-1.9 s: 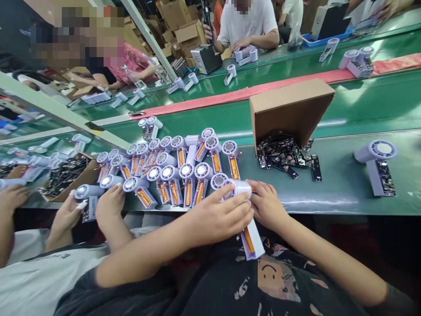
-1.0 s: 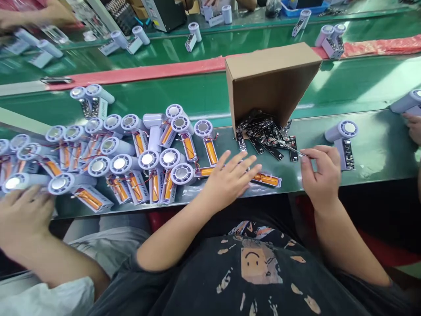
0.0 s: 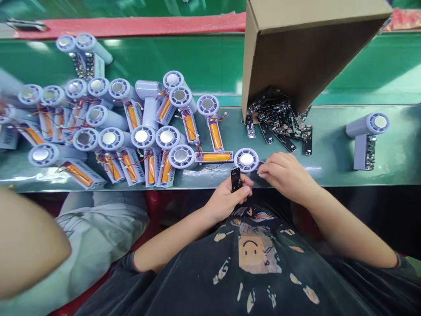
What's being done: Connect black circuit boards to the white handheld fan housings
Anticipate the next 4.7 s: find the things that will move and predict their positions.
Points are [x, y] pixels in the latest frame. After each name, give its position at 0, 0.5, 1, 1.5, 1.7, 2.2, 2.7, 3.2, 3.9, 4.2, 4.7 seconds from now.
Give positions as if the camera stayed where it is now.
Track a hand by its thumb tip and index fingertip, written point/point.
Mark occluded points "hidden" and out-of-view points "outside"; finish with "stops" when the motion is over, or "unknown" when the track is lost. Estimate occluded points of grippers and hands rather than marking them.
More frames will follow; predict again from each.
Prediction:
white handheld fan housing: [253, 162] [247, 171] [249, 180] [249, 180] [251, 179] [254, 178] [252, 172] [251, 173] [254, 174] [249, 173] [251, 171]
black circuit board: [236, 181] [233, 177] [228, 178] [198, 194] [209, 190] [228, 186] [236, 197] [229, 186] [227, 188] [229, 188] [233, 188]
left hand: [254, 187]/[251, 186] [253, 185]/[244, 190] [240, 185]/[241, 184] [202, 190]/[212, 178] [216, 192]/[210, 183] [222, 188]/[221, 182] [240, 200]/[237, 179] [245, 183]/[240, 189] [230, 193]/[238, 184] [232, 189]/[241, 180] [233, 188]/[241, 178]
right hand: [260, 172]/[259, 173] [251, 185]/[248, 185] [251, 184]/[248, 186] [250, 184]/[247, 187] [251, 185]/[248, 186] [252, 181]/[247, 184] [248, 182]/[247, 184] [247, 184]/[245, 185] [249, 181]/[246, 183] [244, 183]/[244, 185] [243, 182]/[242, 184]

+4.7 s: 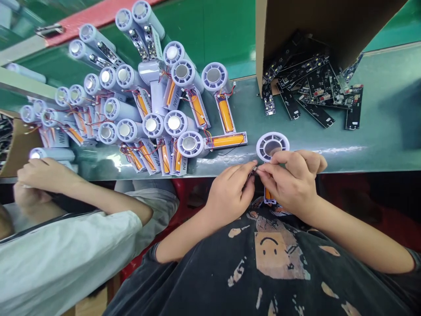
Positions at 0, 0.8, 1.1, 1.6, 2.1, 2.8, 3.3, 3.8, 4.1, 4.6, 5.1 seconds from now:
white handheld fan housing: [271, 155] [269, 166] [269, 165] [271, 164] [269, 164] [271, 161] [273, 156] [270, 159] [272, 155] [272, 148] [278, 149]
black circuit board: [250, 176] [247, 174] [250, 173] [250, 183] [255, 178] [258, 173] [263, 167] [255, 166] [247, 176] [249, 163] [257, 159]
left hand: [250, 176]/[260, 165] [251, 176]/[257, 166] [257, 175]/[256, 162] [263, 186]/[261, 184] [259, 182]/[255, 167] [260, 178]/[261, 170] [266, 173]/[266, 164] [251, 173]/[262, 158] [256, 168]/[259, 154] [253, 167]/[263, 157] [264, 165]/[262, 167]
right hand: [261, 169]/[261, 171] [280, 180]/[272, 170] [277, 186]/[267, 186] [270, 181]/[266, 181] [267, 181]/[265, 181] [268, 171]/[266, 171] [270, 158]/[282, 156] [263, 178]/[260, 168] [269, 164]/[269, 165] [276, 162]/[272, 167] [271, 166]/[267, 164]

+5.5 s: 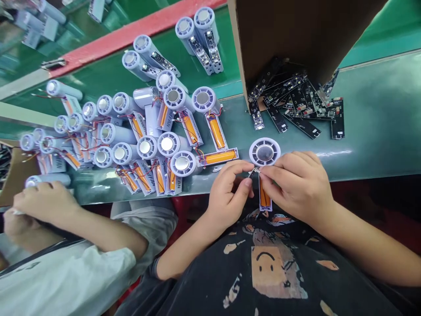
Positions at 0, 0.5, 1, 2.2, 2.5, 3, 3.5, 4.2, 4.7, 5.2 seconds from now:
white handheld fan housing: [264, 165] [264, 167] [264, 169] [265, 162] [265, 161] [263, 163] [262, 162] [263, 161] [265, 156] [265, 155]
black circuit board: [249, 176] [252, 176] [253, 182] [280, 196] [280, 195] [278, 192] [281, 190] [286, 179] stops
left hand: [250, 179]/[254, 170] [251, 182]/[260, 175] [255, 206]/[261, 166] [257, 173]/[266, 171] [259, 173]/[267, 169] [258, 168]/[259, 170] [254, 163]/[263, 147] [258, 171]/[262, 160] [255, 182]/[261, 161] [254, 174]/[263, 158]
right hand: [263, 171]/[264, 177] [265, 173]/[264, 178] [262, 196]/[274, 191] [268, 190]/[264, 198] [268, 189]/[265, 199] [266, 184]/[264, 194] [269, 180]/[265, 189] [276, 171]/[283, 176] stops

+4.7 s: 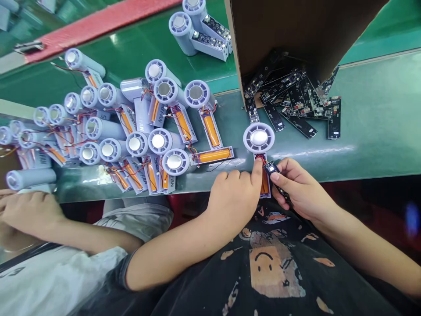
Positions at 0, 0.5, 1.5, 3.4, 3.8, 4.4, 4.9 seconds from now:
white handheld fan housing: [261, 155] [262, 154] [265, 161] [411, 83] stops
black circuit board: [278, 182] [279, 180] [288, 168] outside stops
white handheld fan housing: [205, 111] [205, 111] [205, 111] [232, 142] [260, 158] [268, 156] [268, 156]
black circuit board: [302, 126] [302, 126] [302, 126] [304, 124] [306, 133] [285, 163] [262, 195]
left hand: [250, 181]/[256, 161] [249, 173]/[258, 157] [255, 155]/[269, 138] [228, 143]/[246, 135] [290, 168]/[295, 161] unknown
right hand: [270, 172]/[279, 176] [268, 171]/[278, 175] [282, 169]/[278, 160] [311, 140]/[313, 127] [330, 147]/[321, 149] unknown

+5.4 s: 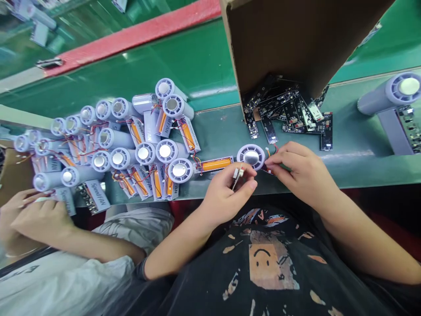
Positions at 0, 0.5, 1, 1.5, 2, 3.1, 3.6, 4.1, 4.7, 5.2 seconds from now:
black circuit board: [237, 177] [235, 184] [234, 184] [229, 184] [239, 180] [237, 182] [235, 180] [231, 185] [241, 183] [237, 187]
left hand: [256, 181]/[255, 178] [246, 182]/[248, 182] [249, 180]/[249, 183] [245, 185]/[245, 175] [241, 183]/[250, 175] [239, 185]/[249, 171] [244, 183]/[247, 173] [249, 183]/[249, 185] [250, 182]/[247, 175] [252, 187]/[253, 188]
right hand: [270, 163]/[264, 165] [254, 178]/[251, 179] [255, 177]/[250, 179] [256, 172]/[251, 175] [251, 172]/[252, 179] [266, 174]/[260, 170] [260, 178]/[248, 168] [254, 184]/[244, 183] [260, 176]/[257, 178] [258, 182]/[254, 187]

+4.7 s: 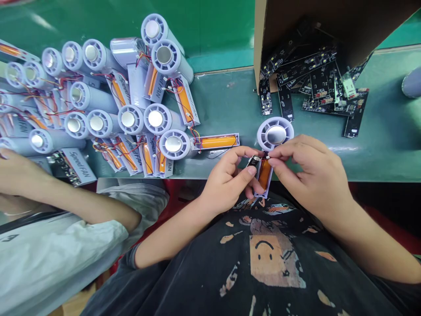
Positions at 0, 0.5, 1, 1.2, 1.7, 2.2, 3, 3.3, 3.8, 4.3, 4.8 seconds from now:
left hand: [260, 166]/[255, 157] [261, 172]/[262, 173] [257, 169]/[259, 165] [255, 165]/[251, 154] [255, 166]/[259, 157] [255, 169]/[261, 159] [259, 162]/[256, 153] [259, 164]/[258, 156] [263, 170]/[267, 162] [264, 162]/[260, 155] [263, 173]/[269, 165]
right hand: [273, 159]/[268, 162] [270, 167]/[264, 171] [264, 165]/[264, 169] [268, 157]/[268, 166] [264, 155]/[266, 164] [266, 156]/[269, 165] [269, 153]/[268, 161] [268, 156]/[269, 164] [270, 158]/[269, 164] [272, 158]/[269, 160] [269, 160]/[270, 165]

